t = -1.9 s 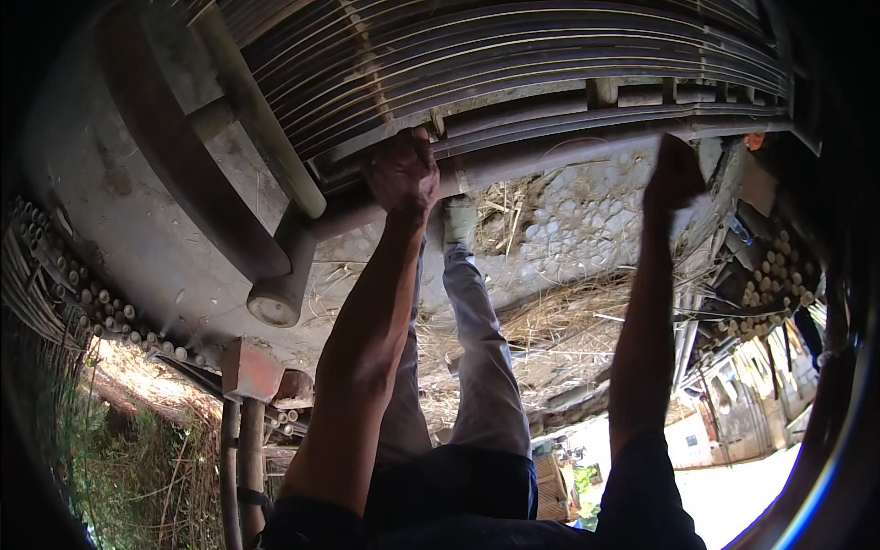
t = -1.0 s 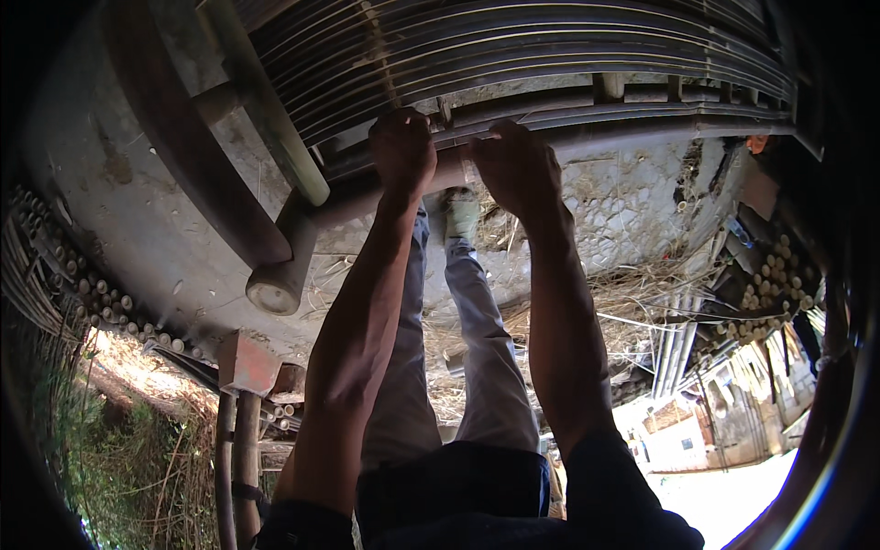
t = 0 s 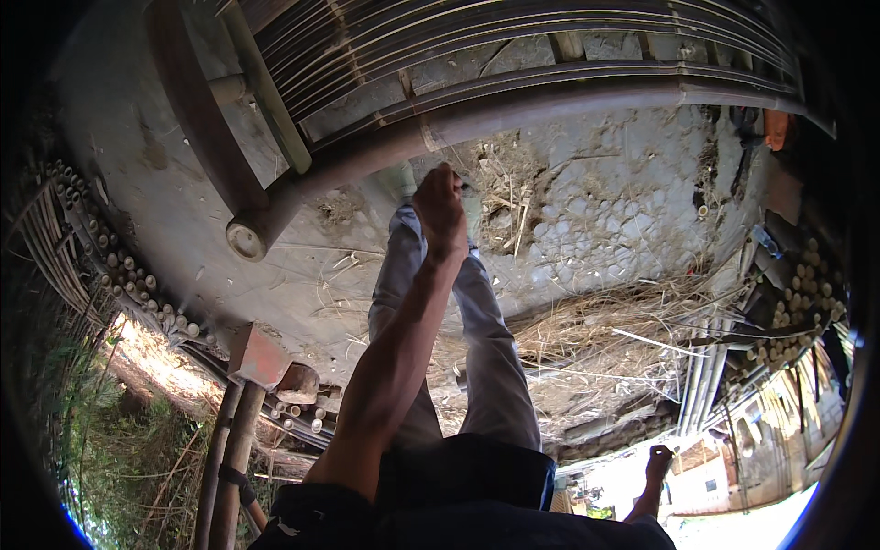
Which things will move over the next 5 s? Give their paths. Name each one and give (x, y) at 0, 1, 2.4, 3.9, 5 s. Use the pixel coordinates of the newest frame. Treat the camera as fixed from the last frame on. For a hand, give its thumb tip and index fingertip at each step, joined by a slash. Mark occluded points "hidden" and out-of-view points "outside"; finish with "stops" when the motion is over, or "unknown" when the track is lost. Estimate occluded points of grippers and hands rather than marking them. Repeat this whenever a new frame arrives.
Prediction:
thin rattan binding strip: (451, 158) (423, 123) (404, 117) hidden (391, 107)
left hand: (446, 170)/(459, 184) (411, 111)/(406, 112) (390, 111)/(388, 109) (457, 73)/(445, 77) (383, 100)/(386, 91)
right hand: (653, 449)/(653, 448) (426, 112)/(440, 102) (544, 136)/(523, 140) (575, 307)/(571, 310) (397, 94)/(410, 94)

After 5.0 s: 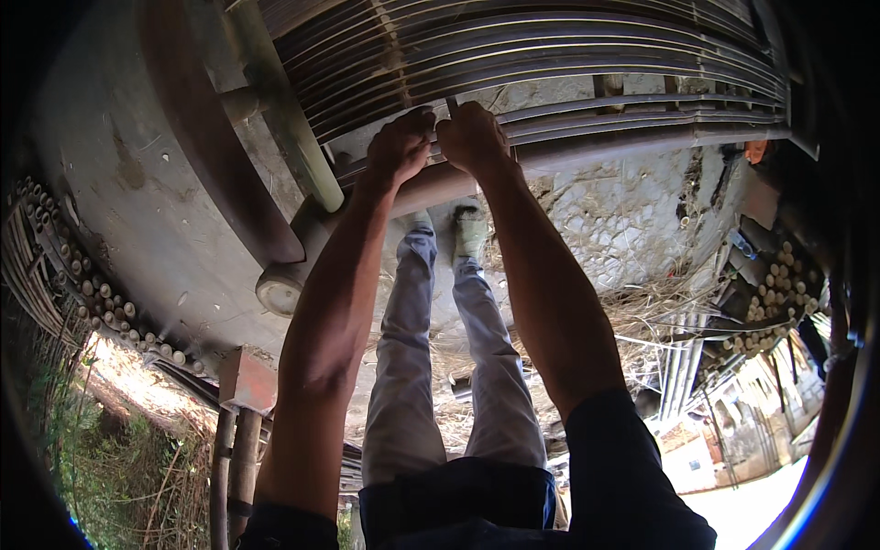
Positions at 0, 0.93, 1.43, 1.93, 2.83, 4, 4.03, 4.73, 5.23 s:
thin rattan binding strip: (437, 137) (502, 161) (522, 187) (462, 172) hidden hidden hidden hidden hidden
left hand: (432, 129)/(433, 118) (419, 146)/(430, 145) (534, 234)/(527, 216) (504, 222)/(495, 208) (716, 134)/(716, 109) (724, 118)/(708, 113) (726, 116)/(711, 108) (768, 120)/(763, 119) (768, 123)/(762, 125)
right hand: (447, 124)/(456, 124) (563, 183)/(540, 126) (711, 333)/(705, 323) (626, 485)/(640, 475) (741, 245)/(748, 234) (777, 125)/(778, 118) stops

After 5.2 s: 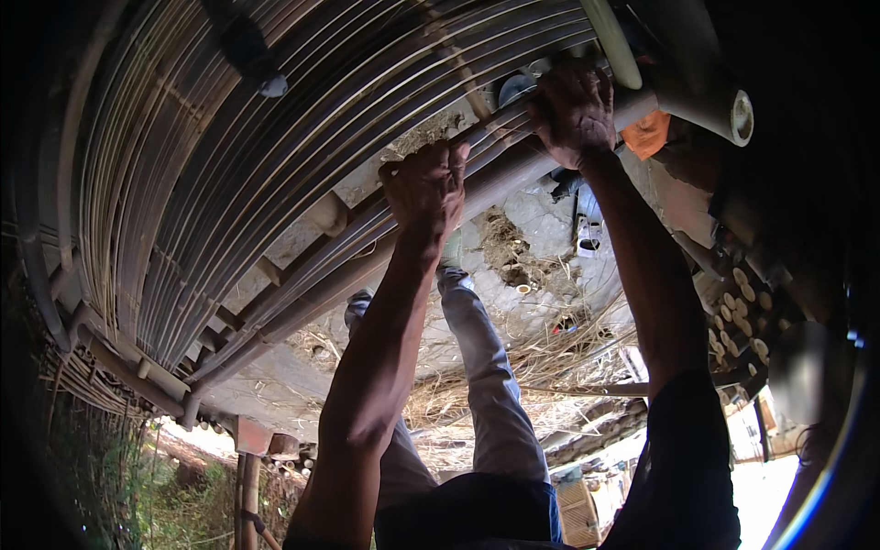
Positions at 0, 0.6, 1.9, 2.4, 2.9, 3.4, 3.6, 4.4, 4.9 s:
thin rattan binding strip: hidden hidden (299, 261) (255, 386) (371, 240) (366, 207) (336, 262) (312, 326) hidden
left hand: (465, 144)/(449, 163) (291, 275)/(275, 270) (304, 252)/(305, 242) (195, 401)/(204, 379) (325, 331)/(350, 308) (273, 268)/(265, 240) (297, 258)/(305, 243) (310, 268)/(311, 257) (306, 275)/(299, 261)
right hand: (536, 106)/(540, 78) (473, 256)/(465, 248) (282, 279)/(290, 269) (278, 372)/(264, 344) (621, 440)/(623, 435) (584, 470)/(601, 448) (404, 335)/(408, 312) (357, 368)/(363, 365) (336, 417)/(326, 381)

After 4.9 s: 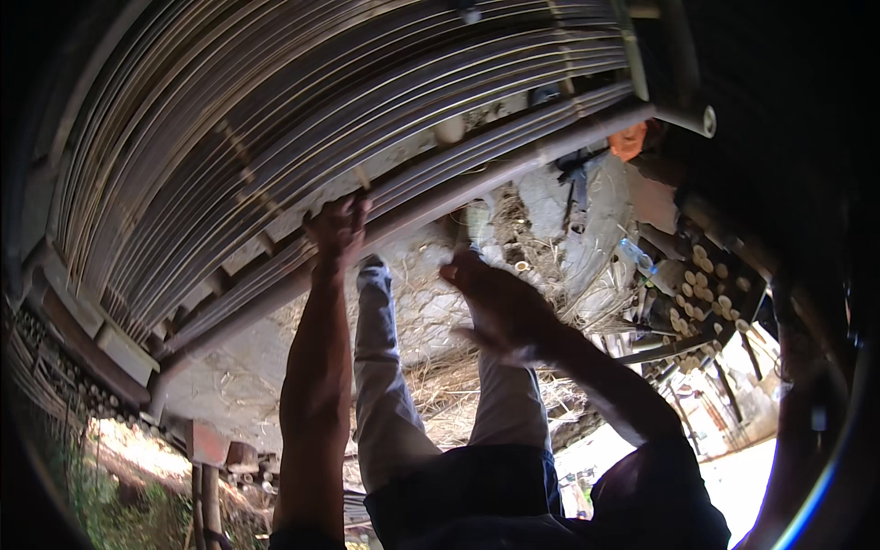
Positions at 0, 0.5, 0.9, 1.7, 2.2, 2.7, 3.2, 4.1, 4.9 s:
thin rattan binding strip: hidden hidden hidden (587, 194) (603, 141) (597, 128) (598, 136) (614, 135) (623, 152)
left hand: (370, 209)/(365, 194) (539, 173)/(525, 129) (550, 167)/(541, 107) (552, 116)/(537, 119) (545, 122)/(529, 120) (543, 114)/(537, 115) (542, 111)/(534, 114) (539, 152)/(536, 153) (620, 153)/(608, 150)
right hand: (464, 317)/(463, 273) (609, 153)/(570, 135) (681, 265)/(679, 265) (669, 246)/(669, 244) (575, 109)/(576, 112) (558, 104)/(556, 115) (569, 104)/(569, 105) (670, 137)/(638, 127) (672, 276)/(684, 256)

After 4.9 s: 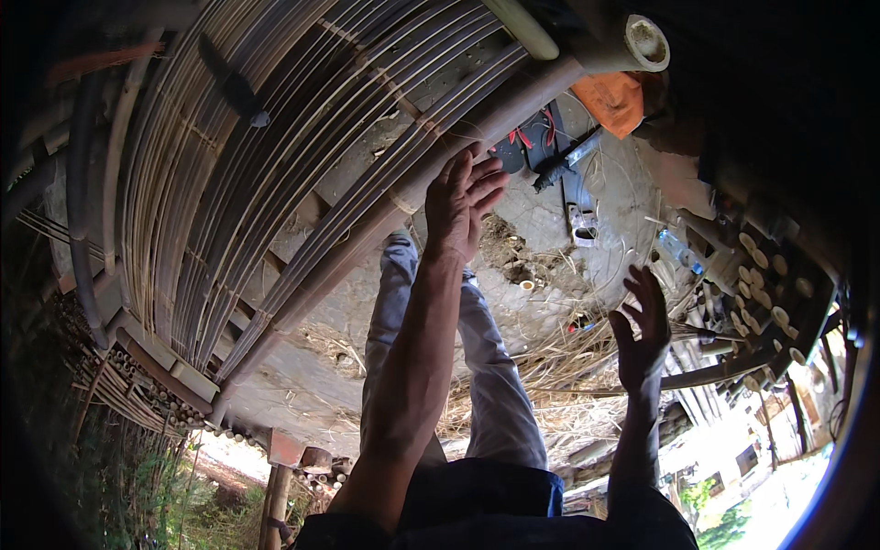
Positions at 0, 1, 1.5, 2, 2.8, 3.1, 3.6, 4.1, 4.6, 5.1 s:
thin rattan binding strip: (474, 154) (423, 154) (492, 164) (483, 123) (466, 135) (512, 184) (438, 125) (428, 136) (422, 131) (456, 156)
left hand: (467, 158)/(479, 152) (394, 188)/(392, 175) (415, 140)/(416, 103) (478, 129)/(478, 123) (439, 157)/(418, 138) (414, 127)/(402, 139) (413, 127)/(418, 131) (423, 130)/(419, 138) (380, 130)/(388, 134) (430, 200)/(433, 190)
right hand: (620, 306)/(642, 270) (721, 206)/(693, 171) (707, 549)/outside (534, 378)/(547, 356) (514, 161)/(467, 158) (627, 233)/(624, 238) (446, 90)/(470, 97) (418, 129)/(426, 124) (441, 120)/(451, 124) (668, 256)/(664, 236)

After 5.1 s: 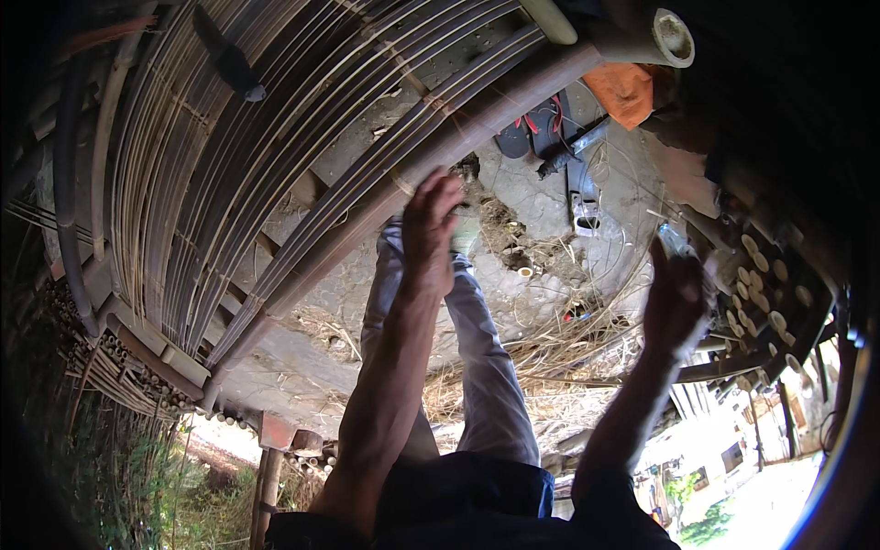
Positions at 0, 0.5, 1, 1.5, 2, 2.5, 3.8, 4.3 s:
thin rattan binding strip: (474, 137) (485, 178) (434, 100) (464, 74) (481, 105) hidden hidden hidden
thin rattan binding strip: hidden hidden hidden hidden hidden hidden (439, 263) (289, 289)
left hand: (445, 182)/(446, 171) (548, 268)/(544, 264) (440, 95)/(430, 91) (444, 103)/(443, 116) (447, 104)/(446, 108) (403, 172)/(382, 142) (255, 296)/(254, 296) (259, 284)/(261, 274)
right hand: (683, 261)/(680, 239) (639, 433)/(649, 425) (468, 121)/(483, 96) (568, 11)/(526, 6) (531, 136)/(542, 138) (620, 226)/(615, 221) (600, 289)/(605, 283) (255, 285)/(265, 280)

